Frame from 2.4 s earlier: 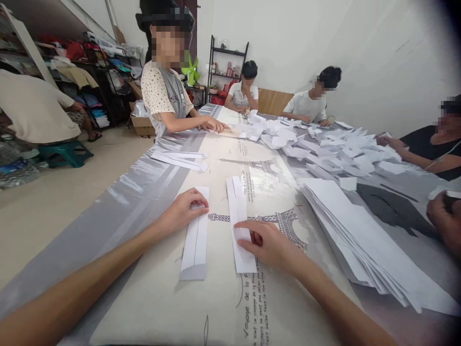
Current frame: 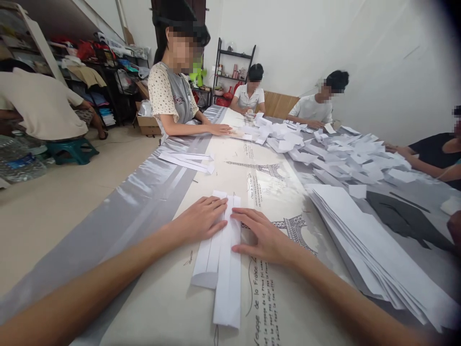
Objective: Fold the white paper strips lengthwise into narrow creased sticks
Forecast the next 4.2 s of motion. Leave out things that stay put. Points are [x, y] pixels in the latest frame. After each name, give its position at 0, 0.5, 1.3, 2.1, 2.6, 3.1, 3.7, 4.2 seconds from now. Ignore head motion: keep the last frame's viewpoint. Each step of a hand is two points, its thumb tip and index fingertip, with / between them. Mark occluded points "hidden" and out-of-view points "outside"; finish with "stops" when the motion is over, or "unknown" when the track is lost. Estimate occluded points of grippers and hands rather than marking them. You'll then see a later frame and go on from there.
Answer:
folded white paper strip: [210, 237] [210, 238] [213, 238] [211, 244] [204, 224] stops
folded white paper strip: [230, 253] [229, 254] [229, 254] [230, 251] [222, 228] [222, 227] stops
left hand: [226, 222]/[230, 209] [227, 222]/[232, 204] [231, 222]/[232, 202] [233, 234]/[232, 212] [218, 207]/[220, 201] [217, 208]/[219, 203] stops
right hand: [235, 246]/[229, 218] [240, 226]/[234, 215] [240, 225]/[235, 216] [240, 222]/[233, 210] [228, 285]/[219, 262] [227, 268]/[216, 272] [222, 265]/[215, 264] [220, 255]/[218, 258]

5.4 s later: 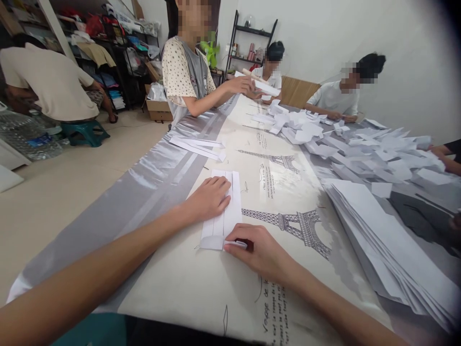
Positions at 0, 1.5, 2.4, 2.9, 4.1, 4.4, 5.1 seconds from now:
folded white paper strip: [214, 211] [209, 201] stops
folded white paper strip: [233, 211] [245, 201] [246, 199] stops
left hand: [229, 196]/[230, 194] [236, 232]/[232, 238] [238, 224]/[228, 233] [235, 224]/[227, 231] [232, 244]/[237, 243] [233, 244]/[239, 239] [235, 250]/[243, 231]
right hand: [227, 246]/[226, 253] [256, 240]/[253, 244] [256, 231]/[262, 241] [257, 231]/[261, 241] [254, 228]/[260, 234] [258, 233]/[247, 232] [266, 249]/[249, 229]

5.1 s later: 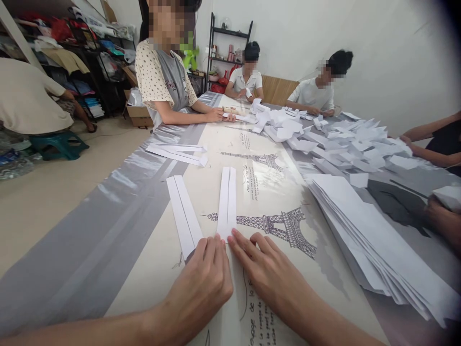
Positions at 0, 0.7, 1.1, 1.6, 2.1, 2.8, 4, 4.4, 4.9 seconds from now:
folded white paper strip: [185, 214] [185, 214] [185, 214] [183, 219] [200, 234] [199, 238] stops
folded white paper strip: [227, 204] [227, 205] [227, 204] [215, 211] [220, 226] [224, 237] stops
left hand: [217, 264]/[225, 241] [211, 254]/[216, 256] [209, 260]/[219, 247] [196, 208]/[197, 201] [218, 220]/[214, 204] [219, 226]/[220, 203] [213, 212]/[217, 200] [212, 204]/[215, 200] [212, 205]/[219, 197]
right hand: [250, 258]/[231, 238] [244, 251]/[233, 247] [245, 250]/[232, 244] [246, 249]/[238, 257] [242, 268]/[232, 276] [238, 235]/[227, 237] [222, 204]/[218, 195] stops

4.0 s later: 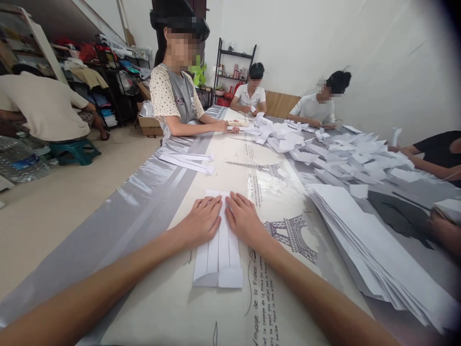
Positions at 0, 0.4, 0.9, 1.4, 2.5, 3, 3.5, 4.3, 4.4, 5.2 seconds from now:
folded white paper strip: [208, 239] [208, 238] [208, 239] [211, 237] [204, 248] stops
folded white paper strip: [229, 240] [229, 239] [229, 240] [234, 237] [255, 219] [250, 187] [271, 192] [270, 185] [269, 187] [262, 184]
left hand: [220, 216]/[224, 205] [220, 208]/[222, 205] [220, 209]/[226, 202] [219, 206]/[219, 201] [216, 216]/[228, 211] [234, 212]/[226, 208] [235, 219]/[243, 218] [229, 216]/[228, 217] [228, 218]/[228, 217] [237, 213]/[227, 228]
right hand: [229, 209]/[224, 200] [228, 209]/[224, 200] [227, 209]/[224, 199] [231, 242]/[239, 234] [273, 205]/[261, 196] [249, 200]/[244, 184] [257, 204]/[247, 192] [241, 209]/[252, 193] [243, 211]/[250, 197] [246, 208]/[246, 216]

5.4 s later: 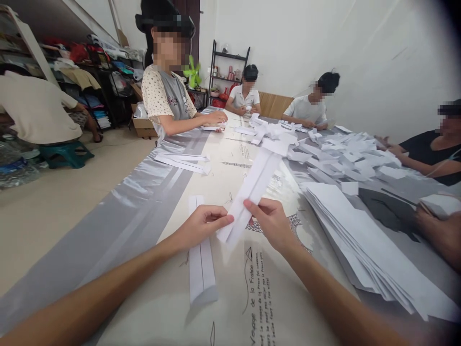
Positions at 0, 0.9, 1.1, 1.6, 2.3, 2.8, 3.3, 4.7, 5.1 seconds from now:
folded white paper strip: [254, 187] [249, 239] [238, 262] [208, 226] [171, 180] [178, 167] stops
left hand: [235, 217]/[221, 230] [212, 194]/[213, 205] [217, 199]/[210, 212] [226, 214]/[226, 210] [176, 183]/[177, 188] [182, 186]/[180, 180] [183, 184]/[182, 178] [214, 205]/[218, 206] [215, 194]/[222, 193]
right hand: [245, 200]/[248, 217] [233, 228]/[247, 239] [233, 225]/[242, 240] [244, 198]/[245, 211] [234, 236]/[231, 243] [234, 238]/[232, 241] [289, 221]/[291, 223] unknown

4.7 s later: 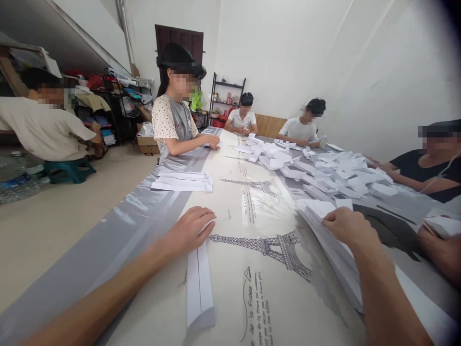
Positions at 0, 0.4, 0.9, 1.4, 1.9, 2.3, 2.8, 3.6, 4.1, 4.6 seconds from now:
white paper sheet: hidden [291, 218] [242, 260] [234, 247] [234, 261] [232, 263] [227, 263] [228, 263] stops
left hand: [214, 222]/[218, 223] [215, 211]/[221, 210] [219, 219]/[216, 218] [214, 216]/[210, 218] [215, 225]/[215, 228] [202, 221]/[208, 214] [206, 244]/[213, 229] [207, 243]/[212, 236] [205, 247]/[212, 232] [203, 234]/[210, 220]

